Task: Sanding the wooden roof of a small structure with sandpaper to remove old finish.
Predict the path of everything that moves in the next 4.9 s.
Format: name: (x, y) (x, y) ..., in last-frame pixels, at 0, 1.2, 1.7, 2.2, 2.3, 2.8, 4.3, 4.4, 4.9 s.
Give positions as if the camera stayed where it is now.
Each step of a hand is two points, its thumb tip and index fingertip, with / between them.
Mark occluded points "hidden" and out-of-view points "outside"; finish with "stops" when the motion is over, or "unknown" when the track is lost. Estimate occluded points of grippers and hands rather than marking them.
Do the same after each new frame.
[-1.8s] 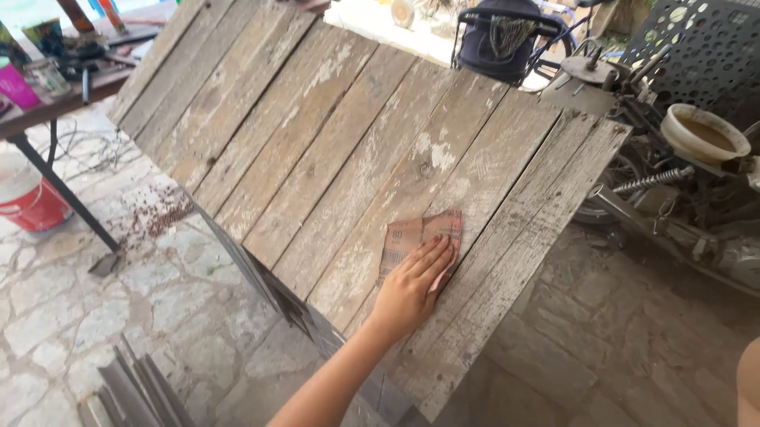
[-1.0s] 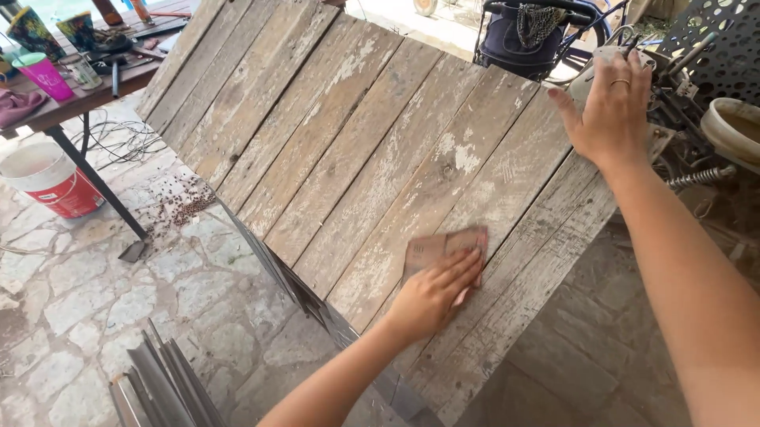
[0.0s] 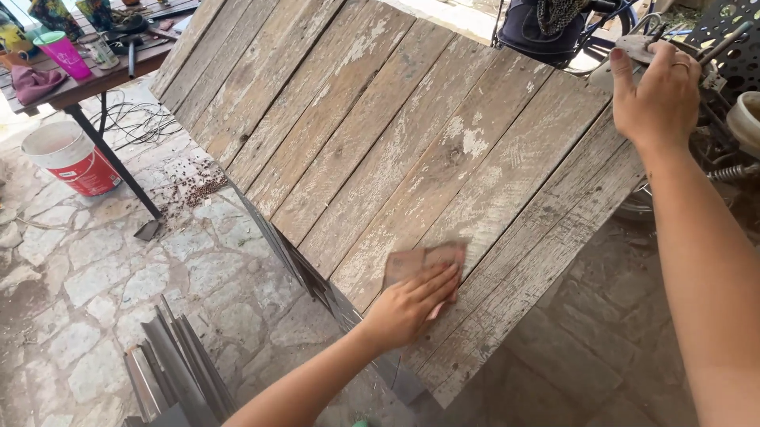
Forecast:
reddish-brown sandpaper sheet: (424, 275) (401, 298) (418, 265) (438, 261) (421, 284) (445, 251) (505, 167) (524, 142) (507, 169)
left hand: (450, 311)/(463, 280) (431, 333)/(440, 301) (435, 307)/(447, 272) (459, 302)/(473, 274) (443, 315)/(458, 287) (470, 278)/(488, 252) (527, 196)/(547, 168) (546, 169)/(569, 141) (533, 204)/(551, 173)
right hand: (615, 49)/(650, 53) (612, 49)/(652, 47) (607, 56)/(650, 48) (606, 60)/(645, 47) (608, 59)/(643, 50) (596, 62)/(632, 48) (613, 48)/(639, 45) (613, 47)/(642, 47) (620, 47)/(650, 42)

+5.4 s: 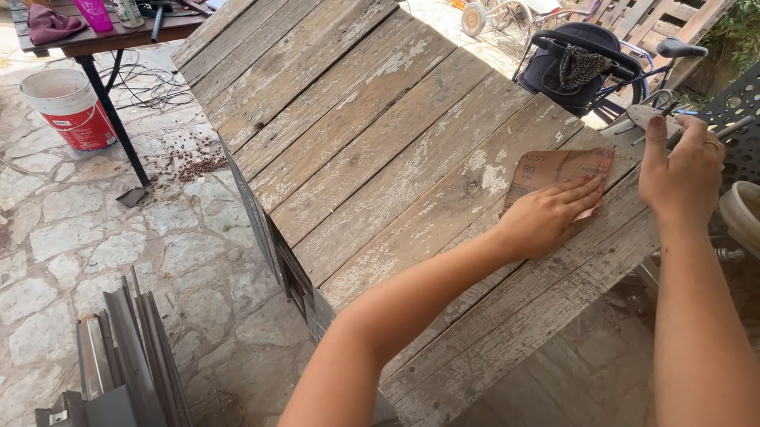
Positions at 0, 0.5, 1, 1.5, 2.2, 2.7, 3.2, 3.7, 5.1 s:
reddish-brown sandpaper sheet: (560, 180) (521, 216) (522, 216) (543, 200) (569, 167) (579, 182) (581, 178) (559, 189) (418, 323)
left hand: (590, 223)/(604, 192) (543, 255)/(564, 228) (549, 255)/(571, 229) (572, 238)/(590, 209) (597, 202)/(613, 176) (608, 220)/(622, 191) (608, 212)/(625, 185) (582, 221)/(606, 196) (447, 356)/(457, 326)
right hand: (654, 118)/(681, 120) (650, 120)/(677, 122) (664, 119)/(684, 124) (693, 118)/(695, 121) (724, 121)/(703, 123) (754, 182)/(720, 145) (742, 183)/(713, 142) (725, 175)/(705, 139) (688, 174)/(685, 146)

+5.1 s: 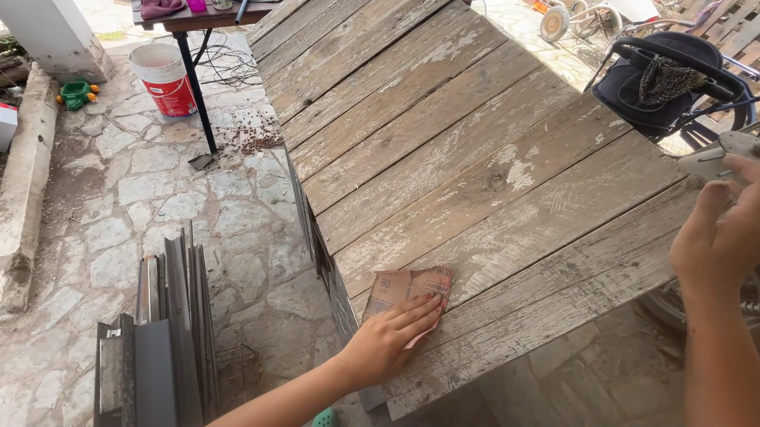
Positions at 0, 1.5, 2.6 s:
reddish-brown sandpaper sheet: (406, 301) (408, 300) (461, 259)
left hand: (428, 338)/(443, 312) (427, 338)/(447, 313) (471, 306)/(498, 283)

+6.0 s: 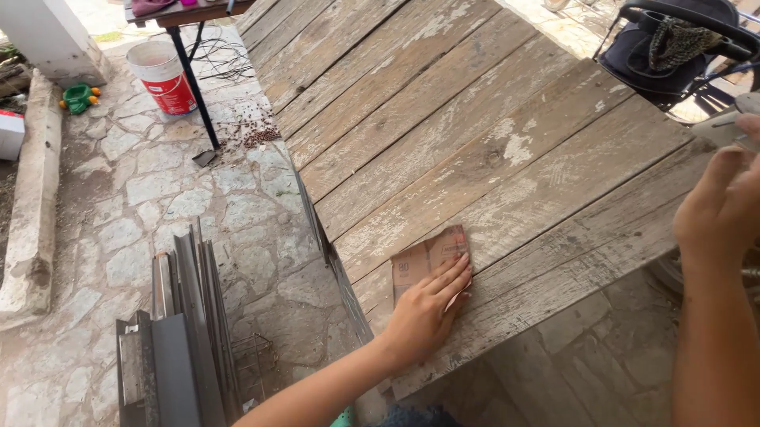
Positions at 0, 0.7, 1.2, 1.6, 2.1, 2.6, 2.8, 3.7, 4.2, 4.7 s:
reddish-brown sandpaper sheet: (430, 267) (589, 152) (633, 125) (464, 220) (473, 203) (470, 210) (506, 176) (482, 220) (525, 203) (507, 206)
left hand: (467, 297)/(474, 269) (616, 196)/(639, 169) (658, 172)/(689, 141) (480, 259)/(508, 230) (497, 238)/(517, 207) (493, 241)/(514, 212) (528, 213)/(549, 181) (503, 260)/(527, 232) (555, 241)/(577, 209) (526, 247)/(547, 218)
right hand: (732, 153)/(741, 117) (738, 158)/(739, 134) (745, 149)/(738, 129) (751, 155)/(747, 132) (748, 154)/(742, 131) (757, 146)/(746, 127) (757, 150)/(744, 127) (750, 148)/(746, 130) (744, 149)/(740, 129) (736, 150)/(734, 130)

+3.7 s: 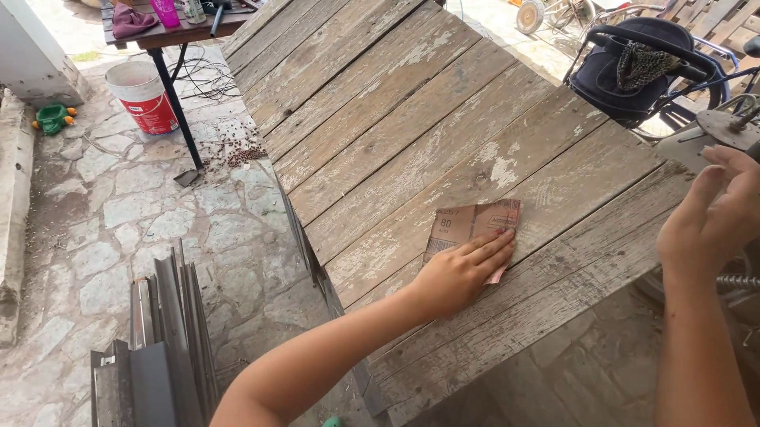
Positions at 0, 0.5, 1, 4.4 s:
reddish-brown sandpaper sheet: (471, 237) (512, 220) (495, 223) (483, 247)
left hand: (493, 277)/(515, 248) (542, 257)/(562, 225) (515, 263)/(534, 234) (507, 283)/(525, 250)

